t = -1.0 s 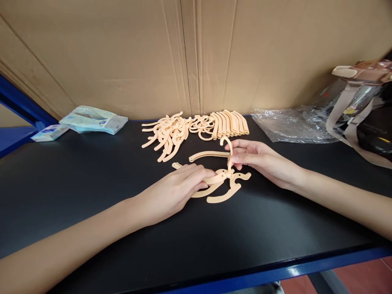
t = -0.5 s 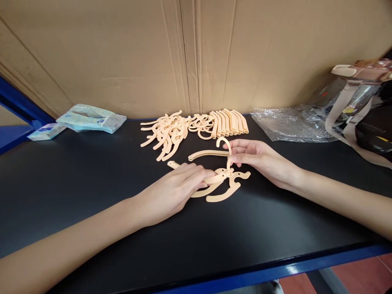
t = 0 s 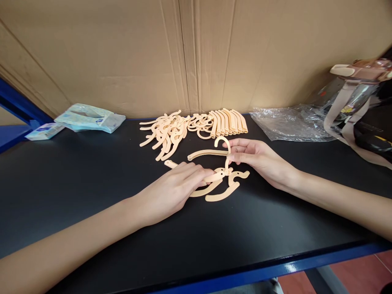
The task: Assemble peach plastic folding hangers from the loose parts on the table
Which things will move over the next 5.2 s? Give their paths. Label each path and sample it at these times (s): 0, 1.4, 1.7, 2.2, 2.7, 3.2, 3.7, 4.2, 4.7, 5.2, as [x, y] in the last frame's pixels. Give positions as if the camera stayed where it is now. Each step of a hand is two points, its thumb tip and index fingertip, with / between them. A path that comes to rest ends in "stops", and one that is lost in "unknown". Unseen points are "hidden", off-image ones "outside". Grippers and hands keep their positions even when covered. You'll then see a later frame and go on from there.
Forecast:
peach plastic hanger hook: [229, 149] [232, 146] [232, 146] [233, 146] [227, 143] [205, 131] [200, 136] [208, 147] [207, 148] [214, 149]
peach grooved hanger arm: [204, 178] [188, 171] [188, 171] [190, 171] [189, 172] [185, 172] [183, 166] [183, 181] [184, 183] [185, 185]
peach grooved hanger arm: [208, 152] [208, 152] [208, 152] [208, 152] [208, 152] [222, 154] [221, 163] [222, 167] stops
left hand: [195, 181]/[214, 178] [193, 177]/[213, 167] [195, 177]/[214, 168] [194, 177]/[215, 170] [200, 177]/[213, 167] [192, 170]/[197, 154] [191, 165]/[191, 158] [204, 166]/[203, 174] [204, 171]/[207, 173] [206, 173]/[208, 177]
right hand: [227, 158]/[223, 149] [227, 156]/[230, 147] [227, 156]/[229, 147] [228, 157]/[229, 147] [228, 147]/[224, 147] [228, 158]/[221, 154] [225, 159]/[225, 160] [223, 167]/[226, 165] stops

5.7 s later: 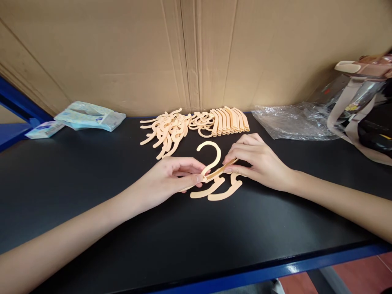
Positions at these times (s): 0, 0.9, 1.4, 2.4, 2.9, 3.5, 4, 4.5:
peach plastic hanger hook: [219, 152] [213, 145] [214, 145] [222, 150] [217, 147] stops
peach grooved hanger arm: [185, 189] [178, 178] [182, 182] [176, 177] [180, 179] [177, 177] [182, 180] [177, 176]
left hand: [209, 177]/[210, 177] [206, 170]/[205, 171] [204, 171]/[205, 170] [211, 177]/[209, 180] [205, 173]/[208, 173] [207, 178]/[207, 180] [205, 170]/[207, 171] [206, 172]/[205, 174]

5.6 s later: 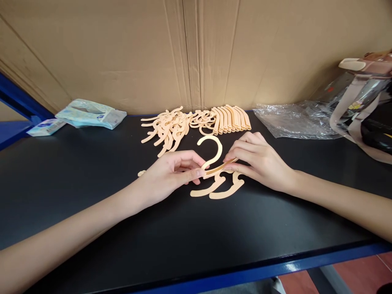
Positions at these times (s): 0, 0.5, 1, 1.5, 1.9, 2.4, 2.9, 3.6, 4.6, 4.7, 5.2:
peach plastic hanger hook: [220, 147] [220, 145] [221, 143] [220, 142] [212, 133] [209, 126] [214, 131] [215, 130] [215, 150] stops
peach grooved hanger arm: [178, 174] [174, 173] [175, 174] [179, 174] [176, 173] [176, 170] [179, 179] [213, 162] [218, 159] stops
peach grooved hanger arm: [224, 167] [224, 167] [224, 166] [231, 158] [221, 173] [219, 165] [225, 132] [218, 122] [216, 145] stops
peach notched hanger end piece: [212, 188] [212, 188] [212, 188] [212, 188] [212, 188] [212, 188] [212, 188] [212, 188] [210, 179] [210, 179] [199, 164]
left hand: [208, 171]/[208, 174] [206, 167]/[208, 170] [205, 166]/[210, 166] [205, 170]/[210, 164] [205, 164]/[206, 155] [203, 160]/[204, 150] [208, 174]/[216, 158] [199, 169]/[209, 161] [210, 186]/[204, 185] [209, 185]/[208, 182] [193, 168]/[203, 165]
right hand: [225, 169]/[227, 164] [225, 166]/[229, 165] [225, 164]/[230, 163] [230, 157]/[233, 147] [231, 166]/[230, 164] [232, 174]/[220, 161] [223, 182]/[215, 165] [234, 146]/[233, 144] [237, 145]/[226, 144] [236, 145]/[226, 145] [229, 162]/[219, 159]

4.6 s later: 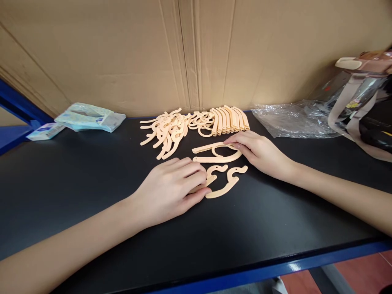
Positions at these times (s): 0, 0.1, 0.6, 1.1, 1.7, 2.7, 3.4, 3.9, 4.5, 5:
peach plastic hanger hook: [214, 151] [212, 151] [211, 151] [212, 152] [211, 153] [208, 153] stops
peach grooved hanger arm: [217, 160] [216, 160] [216, 159] [215, 162] [214, 165] [214, 167] stops
peach grooved hanger arm: [214, 145] [213, 145] [212, 145] [211, 144] [210, 144] [209, 146] [208, 147] [207, 148] stops
peach notched hanger end piece: [209, 180] [209, 180] [198, 166] [188, 170] [184, 162] [186, 172] [186, 174] [186, 175] hidden hidden
left hand: [208, 187]/[203, 186] [208, 186]/[207, 183] [192, 170]/[201, 166] [202, 174]/[195, 165] [192, 161]/[185, 165] [201, 173]/[184, 176] [203, 176]/[181, 180] [203, 176]/[182, 180] [202, 179]/[182, 181] [204, 179]/[183, 183]
right hand: [235, 145]/[225, 144] [234, 146]/[225, 145] [227, 163]/[217, 159] [228, 162]/[221, 161] [228, 165]/[217, 161] [230, 166]/[220, 168] stops

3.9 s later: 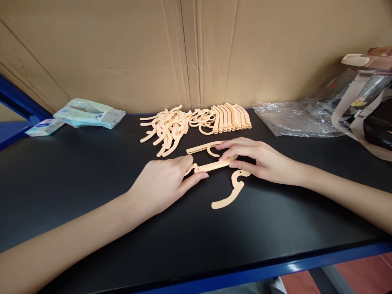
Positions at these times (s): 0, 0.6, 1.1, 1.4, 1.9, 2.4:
peach plastic hanger hook: [209, 151] [209, 151] [208, 152] [208, 154] [207, 154] [201, 153]
peach grooved hanger arm: [215, 166] [215, 167] [214, 168] [215, 170] [218, 172] [222, 184]
peach notched hanger end piece: [187, 172] hidden hidden hidden [188, 185] [175, 169]
left hand: [203, 174]/[182, 178] [202, 177]/[183, 179] [205, 177]/[184, 181] [205, 178]/[185, 182] [200, 183]/[193, 187] [197, 199]/[206, 201]
right hand: [230, 165]/[222, 165] [231, 166]/[222, 166] [231, 166]/[221, 167] [230, 167]/[223, 168] [230, 175]/[222, 169] [231, 185]/[219, 167]

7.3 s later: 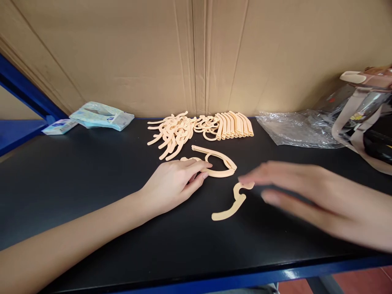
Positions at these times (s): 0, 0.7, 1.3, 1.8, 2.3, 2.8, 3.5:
peach plastic hanger hook: [206, 157] [212, 167] [215, 168] [213, 166] stops
peach grooved hanger arm: [216, 174] [202, 184] [203, 164] [198, 158] [197, 157] [195, 160] [198, 156]
peach grooved hanger arm: [216, 153] [221, 176] [214, 183] [210, 187] [217, 185] stops
peach notched hanger end piece: [187, 160] [206, 161] [214, 159] [210, 154] stops
left hand: [206, 174]/[211, 169] [205, 171]/[202, 168] [210, 182]/[212, 169] [202, 172]/[208, 163] [192, 171]/[207, 163] [192, 172]/[205, 164] [190, 173]/[204, 164]
right hand: [263, 202]/[243, 187] [232, 177]/[218, 168] [230, 188]/[217, 178] [229, 203]/[210, 190] [236, 162]/[227, 156] [201, 142]/[200, 141] [243, 202]/[243, 204]

